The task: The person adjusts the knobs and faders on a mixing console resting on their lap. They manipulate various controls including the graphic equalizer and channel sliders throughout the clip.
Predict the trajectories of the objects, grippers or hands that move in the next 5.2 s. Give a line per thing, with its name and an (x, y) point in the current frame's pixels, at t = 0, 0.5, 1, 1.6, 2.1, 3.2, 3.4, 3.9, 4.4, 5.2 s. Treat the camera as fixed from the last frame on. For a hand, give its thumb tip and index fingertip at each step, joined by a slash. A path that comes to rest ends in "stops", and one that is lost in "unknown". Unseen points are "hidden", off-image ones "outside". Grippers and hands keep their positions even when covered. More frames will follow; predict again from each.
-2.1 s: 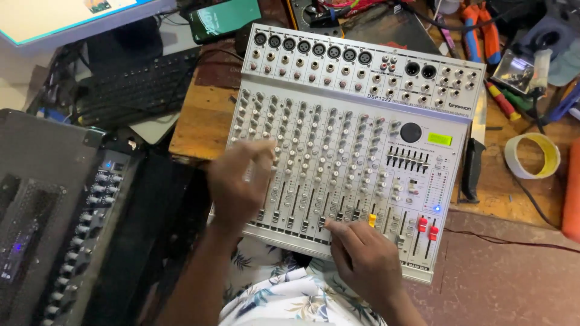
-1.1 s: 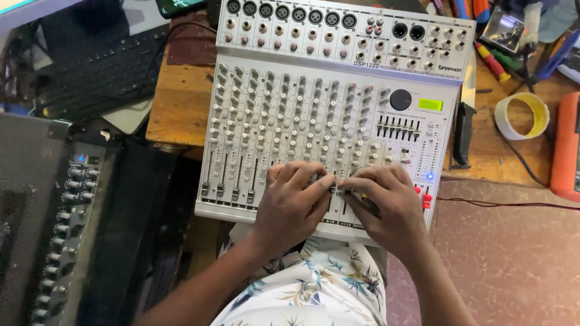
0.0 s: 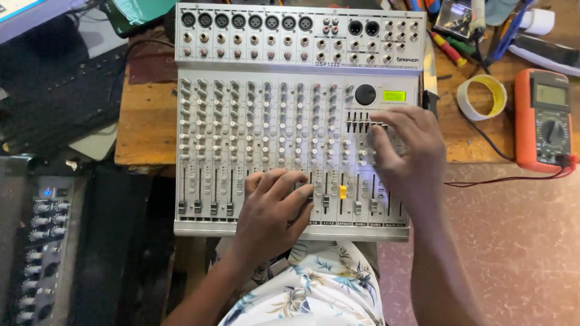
left hand: (312, 204)/(316, 191) (311, 202)/(316, 189) (312, 202)/(316, 188) (312, 201)/(316, 188) (311, 201)/(316, 188) (311, 202)/(315, 188) (311, 202)/(314, 188) (311, 200)/(315, 188) (312, 201)/(315, 189) (179, 178)/(176, 166)
right hand: (374, 134)/(368, 128) (368, 136)/(358, 131) (380, 135)/(368, 126) (368, 133)/(363, 126) (358, 131)/(362, 118) (374, 126)/(380, 115) (371, 125)/(376, 114) (380, 127)/(379, 117) (387, 126)/(386, 120) (424, 123)/(421, 114)

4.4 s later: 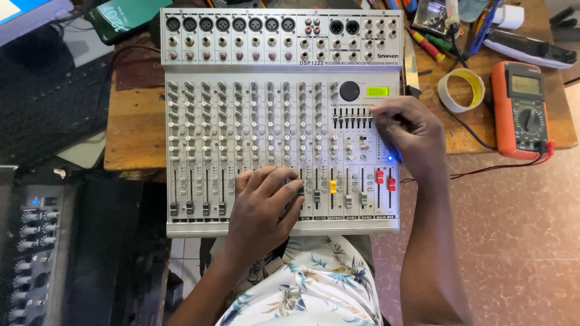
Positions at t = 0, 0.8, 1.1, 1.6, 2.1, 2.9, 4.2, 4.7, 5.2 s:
left hand: (302, 196)/(305, 184) (171, 179)/(167, 167) (175, 184)/(182, 176) (176, 185)/(187, 180) (179, 185)/(185, 181) (231, 193)/(226, 176) (235, 203)/(241, 191) stops
right hand: (372, 119)/(371, 113) (407, 115)/(403, 107) (396, 157)/(398, 135) (378, 177)/(399, 142) (378, 187)/(402, 152) (388, 186)/(389, 167) (316, 205)/(311, 188) (304, 204)/(292, 197) (285, 209)/(274, 201)

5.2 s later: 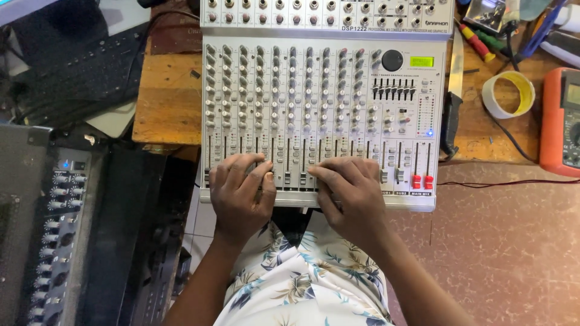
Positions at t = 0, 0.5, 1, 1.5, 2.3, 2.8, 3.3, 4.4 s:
right hand: (319, 182)/(309, 171) (312, 179)/(303, 165) (352, 59)/(353, 46) (337, 44)/(352, 51) (333, 37)/(353, 52) (336, 39)/(351, 51) (324, 47)/(334, 43) (325, 45)/(335, 50)

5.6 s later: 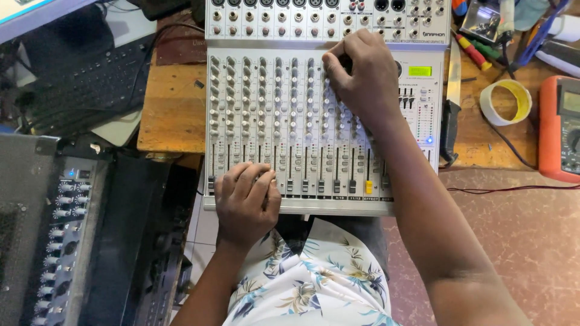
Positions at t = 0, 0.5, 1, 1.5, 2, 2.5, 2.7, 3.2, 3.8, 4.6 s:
left hand: (270, 183)/(273, 176) (268, 174)/(272, 171) (311, 71)/(314, 66) (315, 58)/(313, 58) (314, 28)/(311, 34) (293, 28)/(305, 28) (296, 27)/(304, 24) (318, 22)/(310, 33) (329, 27)/(323, 34) (291, 31)/(298, 30)
right hand: (328, 56)/(337, 61) (327, 59)/(340, 61) (332, 60)/(326, 56) (333, 63)/(326, 55) (337, 58)/(329, 46) (336, 63)/(328, 51) stops

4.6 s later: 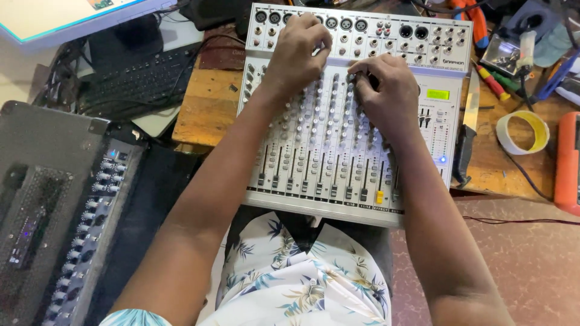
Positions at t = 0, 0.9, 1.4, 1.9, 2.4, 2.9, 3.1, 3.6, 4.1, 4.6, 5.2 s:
left hand: (320, 49)/(327, 48) (306, 48)/(309, 47) (317, 42)/(302, 49) (289, 49)/(295, 49) (292, 48)/(295, 47) (268, 47)/(279, 39) (281, 43)/(282, 44) (281, 43)/(279, 45) (265, 47)/(269, 42) (266, 42)/(265, 43) (252, 47)/(259, 42)

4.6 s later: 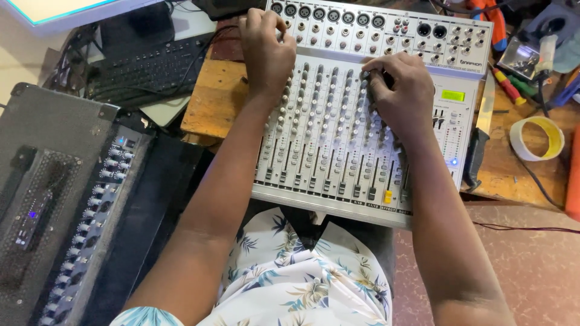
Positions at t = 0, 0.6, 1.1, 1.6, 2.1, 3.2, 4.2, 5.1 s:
left hand: (280, 34)/(279, 36) (265, 39)/(272, 34) (271, 28)/(268, 32) (268, 32)/(265, 32) (262, 30)/(263, 35) (270, 58)/(270, 60) (289, 61)/(291, 57) (294, 70)/(296, 69)

